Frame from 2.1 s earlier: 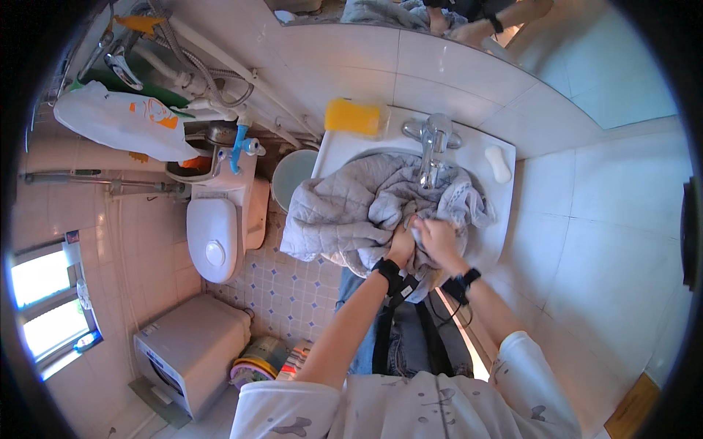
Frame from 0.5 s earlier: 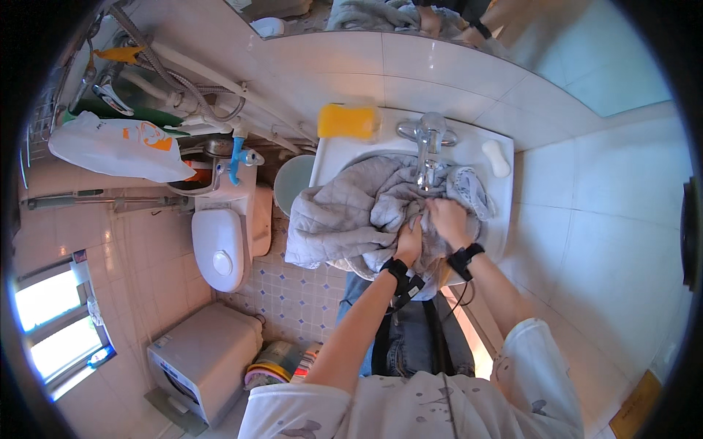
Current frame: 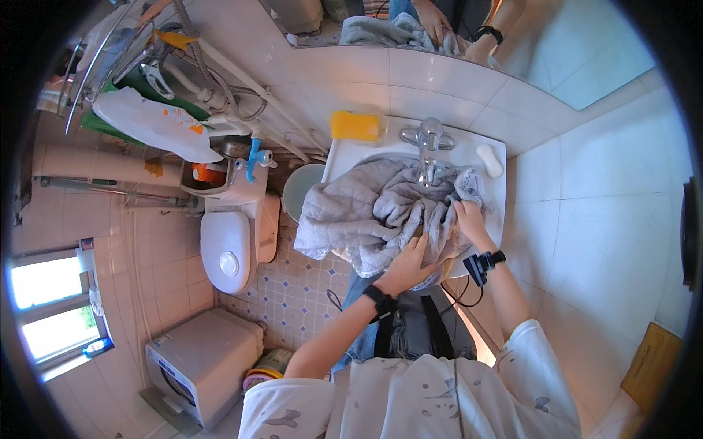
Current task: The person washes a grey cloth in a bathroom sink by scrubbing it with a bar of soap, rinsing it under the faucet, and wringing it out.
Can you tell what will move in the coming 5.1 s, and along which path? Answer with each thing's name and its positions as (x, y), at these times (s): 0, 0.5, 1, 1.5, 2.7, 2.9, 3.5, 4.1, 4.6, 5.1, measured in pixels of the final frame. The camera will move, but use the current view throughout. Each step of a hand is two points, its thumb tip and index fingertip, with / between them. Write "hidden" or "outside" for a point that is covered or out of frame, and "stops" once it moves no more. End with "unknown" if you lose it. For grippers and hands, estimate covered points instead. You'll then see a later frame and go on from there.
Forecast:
grey quilted cloth: (384, 211) (386, 210) (435, 184) (388, 206) (390, 205) (395, 206) (396, 207) (401, 207) (395, 210) (394, 208)
left hand: (435, 264)/(427, 234) (387, 248)/(381, 235) (361, 203)/(364, 206) (433, 215)/(420, 196) (416, 212)/(424, 221) (431, 221)/(433, 233) (420, 211)/(422, 212) (425, 237)/(416, 221) (408, 223)/(406, 222) (405, 218)/(406, 218)
right hand: (456, 202)/(458, 208) (417, 254)/(426, 244) (489, 191)/(491, 164) (460, 232)/(451, 224) (429, 209)/(433, 225) (441, 203)/(441, 219) (454, 203)/(461, 215) (478, 164)/(494, 149) (476, 160)/(484, 143) (489, 156)/(496, 143)

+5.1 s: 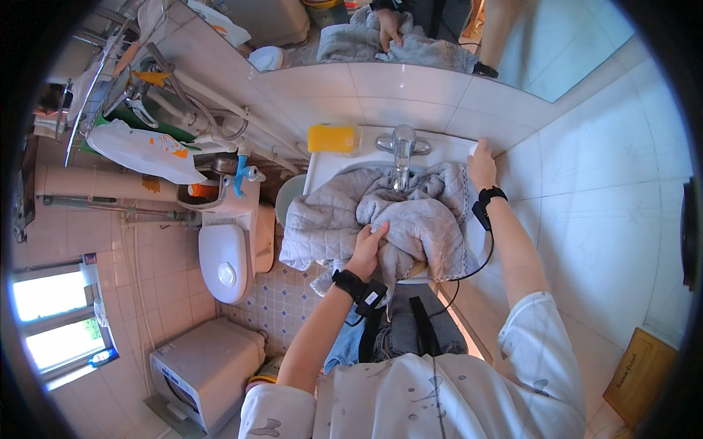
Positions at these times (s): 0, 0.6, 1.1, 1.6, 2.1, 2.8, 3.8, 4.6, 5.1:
grey quilted cloth: (376, 214) (375, 208) (388, 230) (388, 230) (378, 216) (381, 214) (374, 212) (372, 215) (368, 209)
white bar of soap: (472, 150) (419, 199) (406, 199) (421, 194) (441, 220) hidden hidden (467, 247) hidden
left hand: (386, 223)/(389, 223) (395, 237)/(382, 224) (404, 148)/(411, 155) (402, 185)/(401, 192) (407, 213)/(417, 220) (444, 233)/(436, 227) (440, 233)/(437, 233) (434, 243)/(425, 232) (432, 221)/(428, 213)
right hand: (474, 157)/(481, 143) (413, 189)/(420, 181) (408, 189)/(407, 179) (418, 188)/(419, 179) (433, 224)/(441, 207) (443, 209)/(434, 208) (442, 213)/(435, 210) (458, 221)/(455, 218) (437, 189)/(427, 189)

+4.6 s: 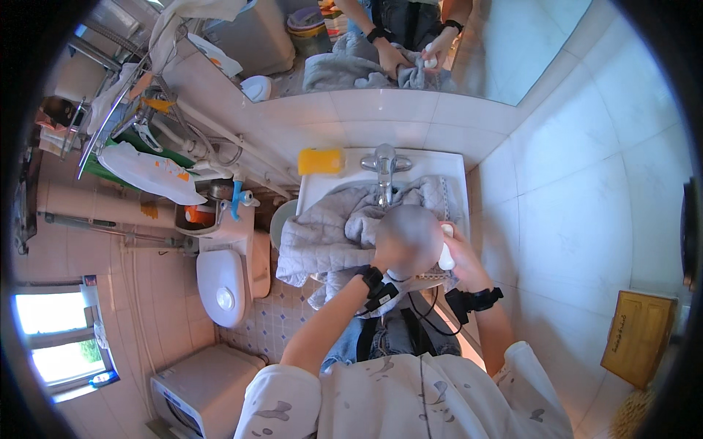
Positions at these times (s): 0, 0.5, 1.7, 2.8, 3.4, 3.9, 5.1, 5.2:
white bar of soap: (446, 247) hidden hidden (396, 233) (403, 241) (409, 249) (425, 236) (413, 246)
left hand: (420, 251)/(412, 243) (416, 231)/(412, 223) (448, 264)/(450, 251) (383, 237)/(379, 227) (377, 236)/(378, 233) (366, 217)/(360, 203) (370, 241)/(369, 215) (370, 242)/(370, 217)
right hand: (440, 229)/(438, 226) (419, 202)/(410, 202) (463, 224)/(456, 224) (396, 229)/(394, 231) (385, 233)/(385, 225) (405, 235)/(400, 232) (424, 223)/(419, 212) (412, 235)/(406, 222)

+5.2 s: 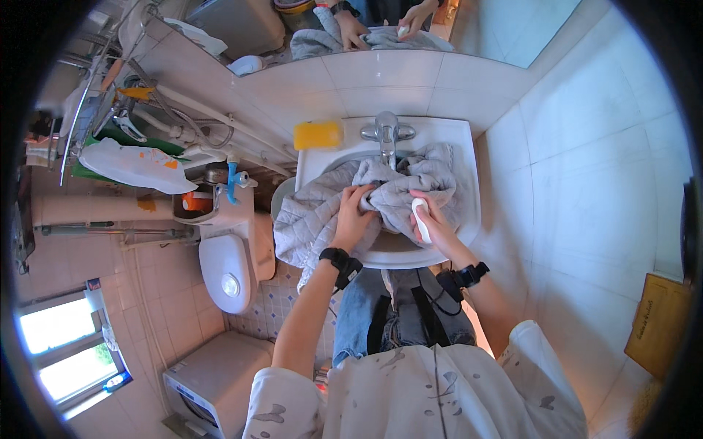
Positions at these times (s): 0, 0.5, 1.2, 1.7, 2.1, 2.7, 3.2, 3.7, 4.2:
grey quilted cloth: (376, 200) (375, 199) (371, 194) (380, 194) (357, 178) (344, 194) (344, 192) (347, 187) (349, 189)
white bar of soap: (422, 218) (410, 196) (408, 188) (402, 185) (403, 184) (404, 186) (406, 188) stops
left hand: (375, 216)/(374, 189) (377, 200)/(369, 180) (377, 141)/(388, 144) (388, 140)/(392, 149) (381, 191)/(378, 177) (384, 223)/(382, 186) (387, 213)/(387, 186) (388, 213)/(388, 192) (384, 221)/(388, 192)
right hand: (421, 206)/(413, 194) (407, 185)/(401, 180) (397, 180)/(397, 165) (392, 189)/(397, 167) (393, 190)/(397, 168) (395, 198)/(398, 171) (396, 200)/(401, 173) (395, 205)/(400, 177) (393, 206)/(399, 178)

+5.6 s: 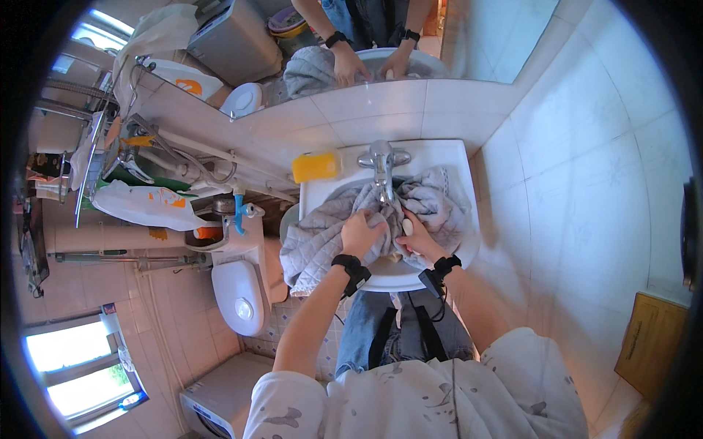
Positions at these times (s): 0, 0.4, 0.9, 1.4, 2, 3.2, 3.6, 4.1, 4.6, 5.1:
grey quilted cloth: (371, 214) (369, 226) (367, 227) (365, 220) (363, 218) (373, 229) (371, 226) (379, 229) (371, 225) (367, 229)
white bar of soap: (408, 227) (415, 231) (417, 231) (408, 237) (403, 239) (424, 199) (394, 219) (449, 163) stops
left hand: (380, 229)/(368, 209) (363, 265)/(364, 246) (391, 230)/(394, 233) (397, 221)/(398, 226) (400, 242)/(399, 240) (374, 251)/(382, 249) (374, 246)/(375, 248) (376, 214)/(376, 219) (371, 206)/(366, 201) (361, 242)/(351, 219)
right hand: (399, 242)/(399, 211) (405, 240)/(403, 220) (413, 231)/(417, 223) (408, 234)/(408, 231) (401, 242)/(408, 231) (418, 203)/(423, 186) (401, 228)/(397, 205) (449, 173)/(453, 148) (427, 184)/(426, 168) (422, 214)/(427, 229)

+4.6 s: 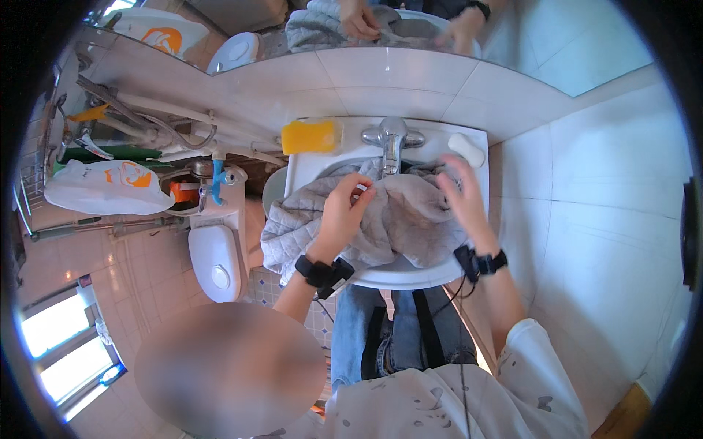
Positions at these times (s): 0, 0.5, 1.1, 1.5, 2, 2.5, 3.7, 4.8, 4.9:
grey quilted cloth: (371, 217) (364, 218) (359, 223) (361, 225) (362, 226) (360, 227) (365, 228) (356, 228) (355, 227)
left hand: (373, 195)/(368, 188) (356, 232)/(346, 205) (387, 224)/(398, 228) (395, 229)/(401, 238) (395, 230)/(402, 241) (391, 221)/(400, 238) (356, 248)/(376, 246) (388, 232)/(400, 242) (384, 225)/(396, 233)
right hand: (442, 178)/(443, 159) (430, 211)/(431, 226) (389, 230)/(396, 245) (390, 216)/(398, 228) (390, 217)/(396, 227) (392, 216)/(400, 224) (396, 233)/(396, 230) (390, 226)/(393, 232) (383, 233)/(387, 240)

